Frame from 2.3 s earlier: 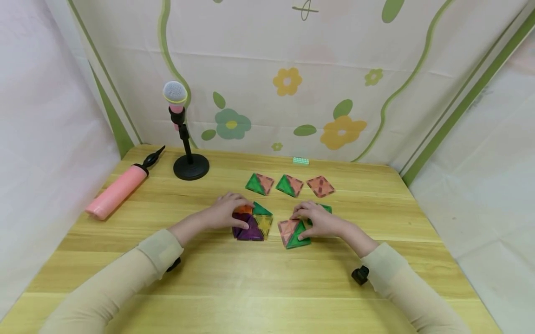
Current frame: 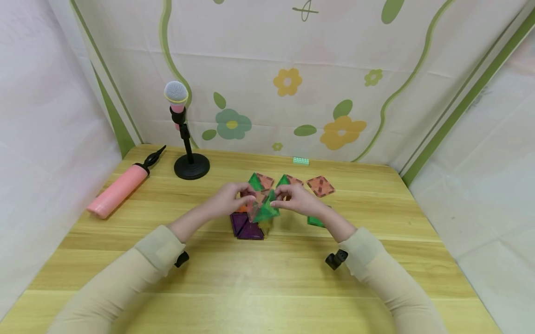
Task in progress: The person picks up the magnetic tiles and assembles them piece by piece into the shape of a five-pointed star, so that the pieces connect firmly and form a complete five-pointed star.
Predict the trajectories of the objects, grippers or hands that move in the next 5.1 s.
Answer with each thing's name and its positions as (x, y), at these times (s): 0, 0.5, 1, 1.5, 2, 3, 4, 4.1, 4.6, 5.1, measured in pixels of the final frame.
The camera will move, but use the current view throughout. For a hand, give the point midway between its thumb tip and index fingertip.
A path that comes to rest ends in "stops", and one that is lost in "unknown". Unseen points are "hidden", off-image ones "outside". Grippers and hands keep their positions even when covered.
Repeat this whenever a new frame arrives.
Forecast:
pink and green magnetic tile pair: (263, 206) (250, 192) (244, 192) (241, 198) (241, 199) (241, 201) (240, 205) (239, 205) (238, 210) (238, 213)
left hand: (255, 200) (239, 190) (231, 195) (229, 202) (229, 206) (235, 192) (229, 198) (228, 199) (227, 206) (226, 210)
right hand: (271, 205) (260, 186) (252, 183) (248, 189) (247, 194) (274, 192) (319, 214) (319, 216) (317, 216) (314, 217)

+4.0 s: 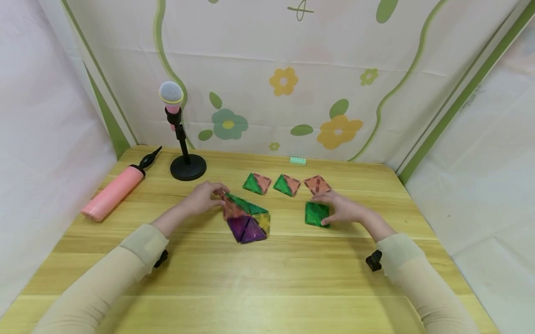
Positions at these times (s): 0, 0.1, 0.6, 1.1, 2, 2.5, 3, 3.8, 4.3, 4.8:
pink and green magnetic tile pair: (237, 206) (236, 206) (235, 211) (234, 213) (237, 218) stops
green magnetic tile pair: (317, 214) (318, 214) (316, 214) (314, 215) (316, 215) (306, 208) (284, 199) (257, 199) (256, 201) (253, 205)
left hand: (225, 199) (225, 200) (224, 207) (223, 211) (223, 214) (230, 204) (246, 197) (249, 191) (246, 197) (245, 198)
right hand: (317, 213) (317, 215) (314, 216) (312, 216) (311, 206) (303, 197) (284, 188) (265, 188) (261, 194) (269, 191)

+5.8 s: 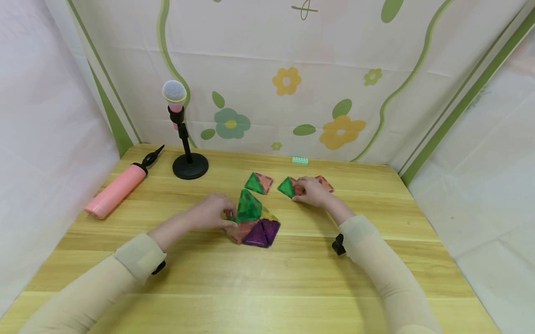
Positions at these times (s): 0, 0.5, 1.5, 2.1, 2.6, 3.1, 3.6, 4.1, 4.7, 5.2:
pink and green magnetic tile pair: (239, 228) (238, 229) (256, 237) stops
green magnetic tile pair: (249, 206) (247, 208) (247, 218) stops
pink and green magnetic tile pair: (291, 187) (292, 189) (292, 190) (293, 190) (285, 187) (270, 195) (265, 194) (265, 196) (262, 201) (262, 202)
left hand: (234, 226) (243, 200) (239, 216) (238, 214) (240, 208) (256, 190) (256, 191) (254, 193) (254, 201) (257, 197)
right hand: (293, 193) (293, 192) (291, 192) (291, 191) (282, 189) (265, 198) (265, 188) (269, 187) (265, 194) (285, 185)

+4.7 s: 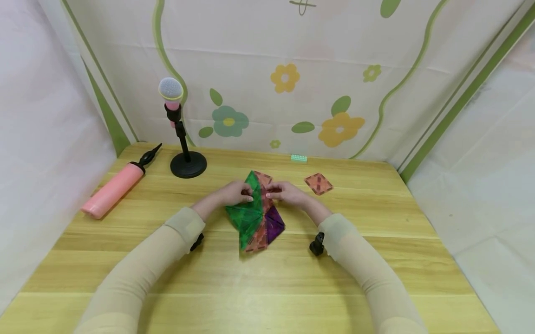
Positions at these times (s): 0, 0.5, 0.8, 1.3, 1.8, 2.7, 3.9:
pink and green magnetic tile pair: (253, 238) (253, 238) (253, 237) (255, 238) (266, 234) (272, 230) (275, 230)
green magnetic tile pair: (243, 218) (243, 218) (244, 219) (244, 219) (242, 227) (246, 229) (248, 231)
pink and green magnetic tile pair: (261, 199) (261, 201) (261, 203) (259, 202) (248, 207) (242, 209) (239, 212)
pink magnetic tile pair: (318, 184) (318, 184) (316, 182) (318, 184) (318, 186) hidden (282, 184)
left hand: (252, 199) (256, 195) (261, 208) (261, 213) (255, 213) (252, 213) (252, 188)
right hand: (264, 192) (284, 184) (305, 180) (315, 186) (315, 188) unknown

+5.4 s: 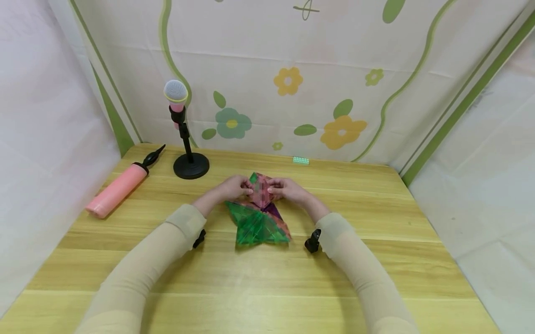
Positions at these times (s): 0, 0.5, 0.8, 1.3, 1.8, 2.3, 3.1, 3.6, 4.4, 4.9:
pink and green magnetic tile pair: (278, 230) (278, 230) (278, 230) (279, 228) (282, 221) (282, 218) (283, 213) stops
green magnetic tile pair: (250, 231) (250, 231) (250, 231) (252, 233) (261, 233) (262, 232) (271, 231) stops
pink and green magnetic tile pair: (242, 212) (242, 212) (242, 212) (241, 220) (241, 224) (240, 224) (246, 229) stops
pink magnetic tile pair: (261, 192) (258, 197) (259, 198) (255, 199) (250, 203) (246, 203) stops
pink and green magnetic tile pair: (257, 177) (257, 177) (260, 178) (273, 184) (293, 188) (294, 188) (293, 188) (292, 179) (267, 183) (264, 188)
left hand: (252, 192) (250, 192) (258, 200) (259, 212) (257, 213) (255, 209) (257, 211) (257, 201) (259, 179) (254, 187)
right hand: (266, 188) (267, 186) (267, 187) (280, 190) (300, 193) (292, 188) (292, 188) (290, 178) (271, 177) (271, 186)

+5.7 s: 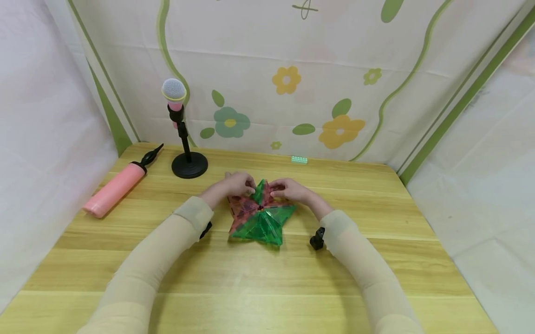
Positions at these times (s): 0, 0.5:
left hand: (254, 191) (233, 197)
right hand: (269, 191) (290, 205)

